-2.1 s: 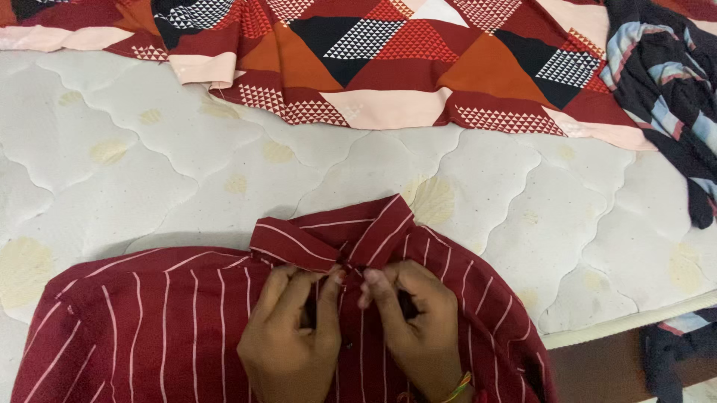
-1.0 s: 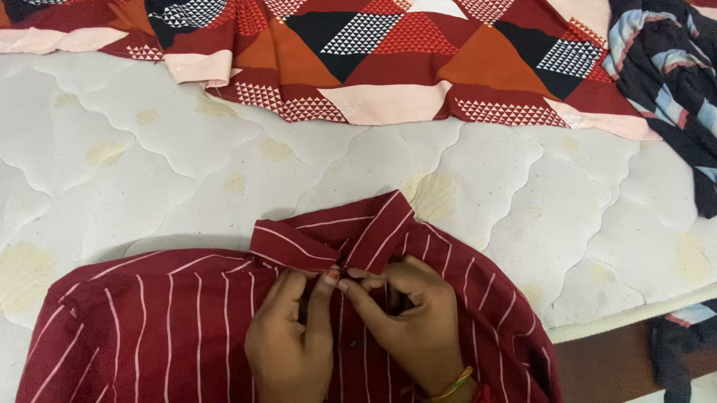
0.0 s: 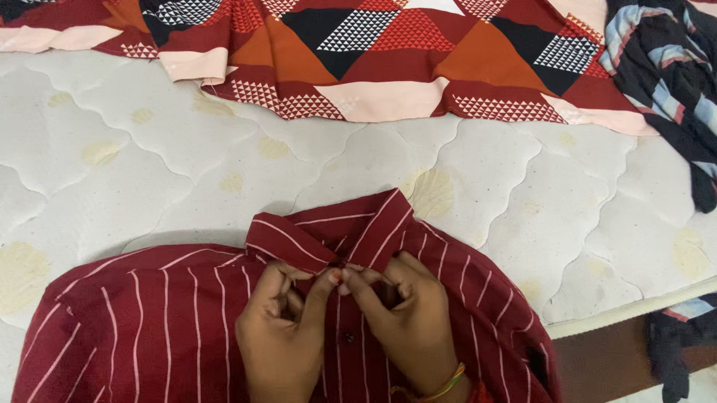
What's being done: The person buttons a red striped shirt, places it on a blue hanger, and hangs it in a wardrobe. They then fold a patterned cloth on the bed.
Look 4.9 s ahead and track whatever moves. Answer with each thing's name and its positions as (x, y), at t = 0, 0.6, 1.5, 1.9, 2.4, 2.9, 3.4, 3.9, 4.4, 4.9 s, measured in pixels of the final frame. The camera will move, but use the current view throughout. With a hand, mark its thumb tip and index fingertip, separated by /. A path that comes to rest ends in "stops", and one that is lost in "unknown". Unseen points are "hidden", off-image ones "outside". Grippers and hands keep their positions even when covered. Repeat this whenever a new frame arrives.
red striped shirt: (308, 330) (315, 331) (304, 325) (304, 330) (304, 337) (298, 346) (298, 370) (292, 402) outside outside
left hand: (329, 278)/(322, 270) (313, 262)/(311, 282) (323, 316)/(308, 334) (323, 313)/(319, 308) (323, 307)/(319, 308) (309, 302)/(307, 265) (251, 286)/(246, 283) (271, 328)/(256, 341) outside outside
right hand: (347, 276)/(352, 284) (372, 249)/(377, 277) (387, 236)/(383, 220) (341, 315)/(341, 302) (337, 313)/(348, 314) (331, 266)/(351, 278) (408, 253)/(421, 259) (369, 306)/(370, 289) outside outside

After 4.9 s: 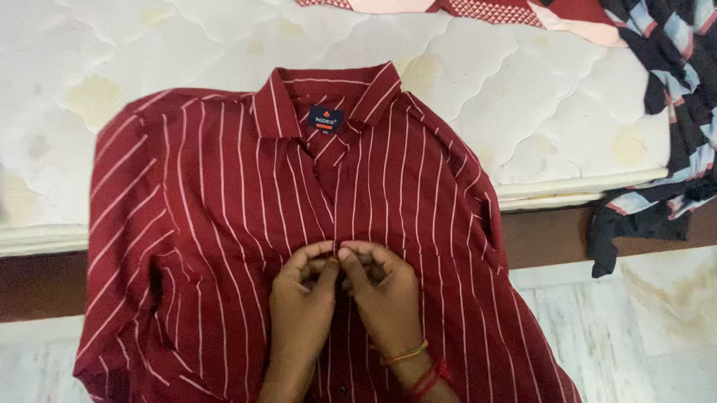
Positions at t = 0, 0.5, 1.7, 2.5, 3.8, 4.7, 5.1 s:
red striped shirt: (314, 252) (296, 254) (339, 248) (352, 239) (349, 248) (356, 246) (350, 248)
left hand: (334, 255)/(336, 247) (317, 262)/(314, 263) (345, 237)/(349, 229) (364, 251)/(349, 238) (329, 244)/(318, 262) (355, 286)/(362, 285) (357, 294)/(360, 293)
right hand: (344, 253)/(340, 248) (335, 258)/(331, 250) (363, 232)/(361, 233) (389, 239)/(404, 214) (429, 244)/(442, 230) (373, 292)/(370, 291) (371, 290)/(365, 286)

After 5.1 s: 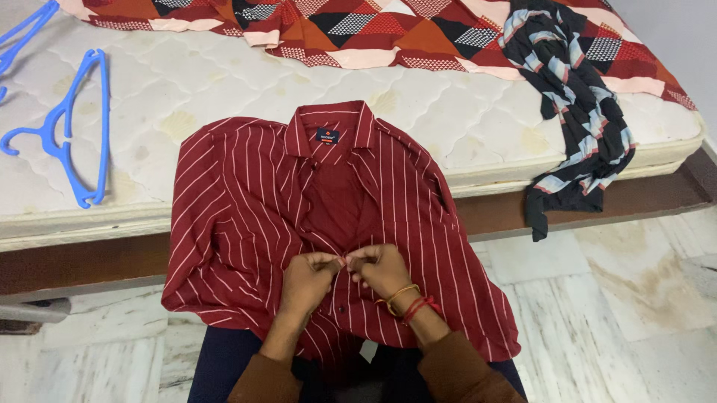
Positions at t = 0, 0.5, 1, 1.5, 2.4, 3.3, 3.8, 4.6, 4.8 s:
left hand: (339, 261)/(341, 263) (339, 265)/(331, 253) (299, 246)/(295, 246) (343, 260)/(339, 255) (346, 261)/(350, 260) (350, 268)/(347, 258) (369, 263)/(367, 263) (362, 254)/(369, 255) (364, 257)/(370, 259)
right hand: (348, 260)/(345, 260) (356, 251)/(355, 259) (347, 252)/(364, 270) (368, 223)/(373, 225) (357, 269)/(359, 268) (358, 276)/(355, 266) (383, 228)/(388, 220) (378, 258)/(382, 260) (374, 256)/(373, 259)

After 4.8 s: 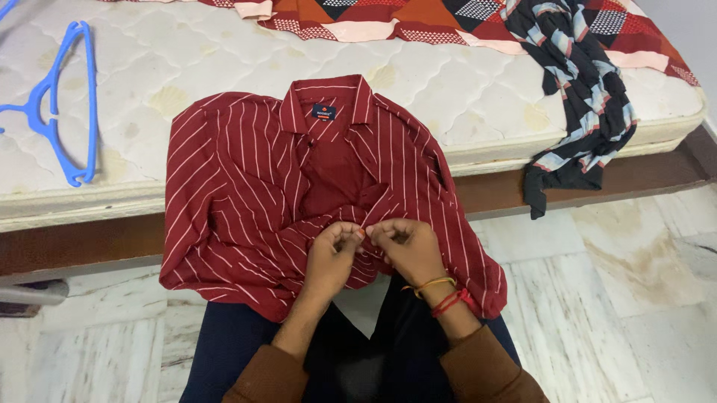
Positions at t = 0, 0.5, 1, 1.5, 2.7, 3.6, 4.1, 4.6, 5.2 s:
red striped shirt: (323, 199) (323, 200) (321, 200) (319, 200) (325, 199) (325, 192) (311, 219) (326, 214) (321, 221)
left hand: (361, 232)/(367, 234) (362, 233)/(366, 232) (362, 232)/(367, 232) (359, 234)/(363, 230) (358, 225)/(362, 221) (272, 230)/(263, 219) unknown
right hand: (371, 231)/(370, 234) (372, 237)/(372, 243) (373, 232)/(375, 244) (371, 233)/(369, 237) (380, 247)/(384, 234) (463, 187)/(467, 181) (597, 172)/(600, 164) (605, 206)/(612, 191) (340, 202)/(335, 151)

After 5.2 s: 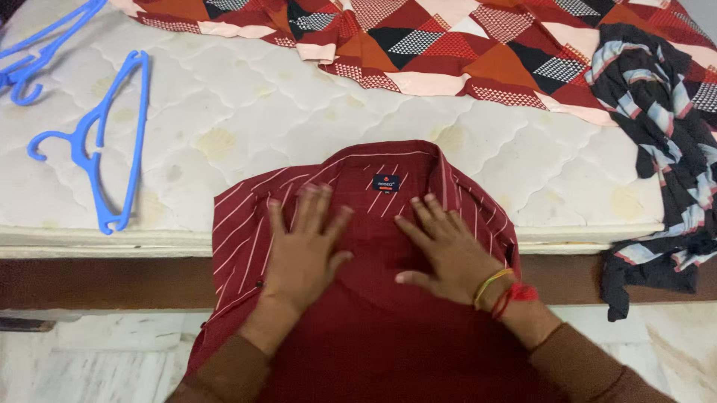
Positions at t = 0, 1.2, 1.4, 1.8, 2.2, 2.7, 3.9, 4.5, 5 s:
red striped shirt: (370, 285) (383, 283) (383, 283) (383, 283) (383, 283) (383, 283) (383, 283) (382, 267) (369, 269)
blue plastic hanger: (102, 142) (102, 142) (102, 142) (99, 146) (109, 130) (287, 128) (361, 182) (397, 176) (414, 177)
left hand: (346, 253)/(347, 205) (135, 205)/(64, 207) (111, 221)/(113, 232) (116, 224)/(129, 219) (119, 243)/(131, 229) (176, 217)/(193, 200) (336, 205)/(338, 202) (374, 197)/(379, 195) (305, 192)/(278, 178)
right hand: (399, 274)/(399, 214) (331, 186)/(326, 188) (283, 175)/(289, 177) (211, 150)/(226, 151) (246, 156)/(254, 156) (376, 90)/(390, 95) (508, 210)/(533, 210) (484, 206)/(493, 204) (454, 208)/(491, 194)

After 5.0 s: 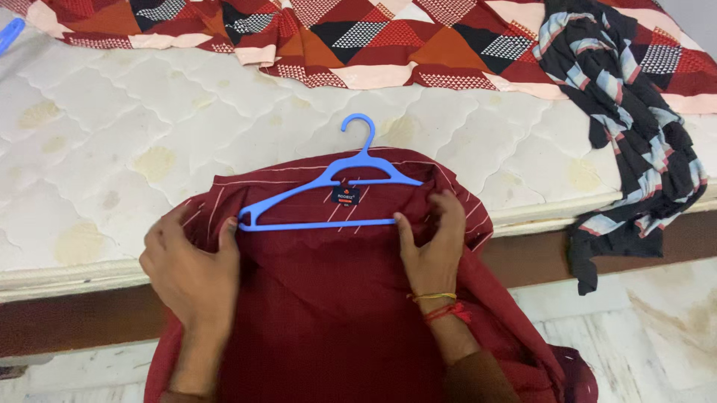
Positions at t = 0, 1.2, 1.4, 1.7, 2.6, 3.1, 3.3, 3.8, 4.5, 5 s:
red striped shirt: (336, 285) (349, 294) (351, 296) (350, 294) (347, 310) (341, 292) (344, 289) stops
blue plastic hanger: (353, 190) (324, 181) stops
left hand: (231, 225)/(198, 214) (318, 267)/(316, 250) (326, 262)/(328, 247) (326, 258)/(324, 250) (334, 260)/(331, 258) (328, 253)/(330, 248) (329, 251)/(330, 249) (335, 255)/(335, 246) stops
right hand: (400, 217)/(437, 197) (411, 229)/(446, 196) (399, 235)/(423, 206) (382, 232)/(409, 230) (350, 263)/(361, 262) (349, 251)/(348, 240) (347, 251)/(351, 240) (346, 254)/(353, 246) (348, 259)/(350, 249) (357, 253)/(351, 248)

